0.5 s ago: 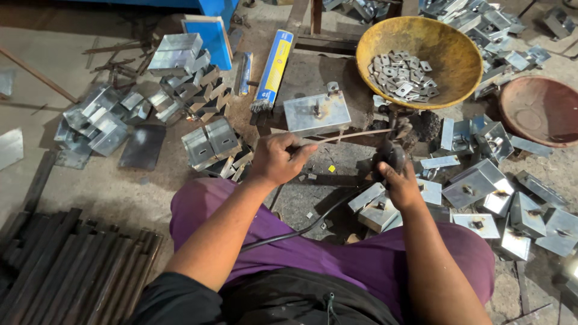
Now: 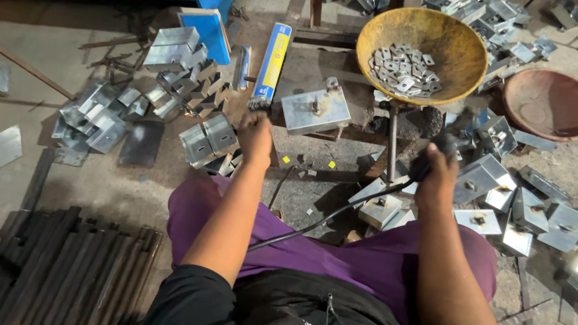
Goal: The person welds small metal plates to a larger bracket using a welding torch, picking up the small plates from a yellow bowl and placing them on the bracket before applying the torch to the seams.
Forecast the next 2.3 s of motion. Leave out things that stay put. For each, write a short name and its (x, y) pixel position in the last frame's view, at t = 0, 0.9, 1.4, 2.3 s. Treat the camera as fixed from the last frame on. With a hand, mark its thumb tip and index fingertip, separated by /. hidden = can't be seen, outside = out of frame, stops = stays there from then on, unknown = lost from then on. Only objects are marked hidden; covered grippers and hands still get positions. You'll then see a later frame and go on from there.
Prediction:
black welding electrode holder with cable: (432, 157) (446, 154) (446, 150) (441, 149)
thin welding rod: (367, 120) (403, 98) stops
left hand: (268, 120)/(267, 120) (295, 118)/(284, 122) (278, 133)/(280, 127) (293, 138)/(290, 121)
right hand: (431, 149)/(435, 140) (425, 152)/(453, 141) (419, 153)/(447, 138) (414, 149)/(438, 141)

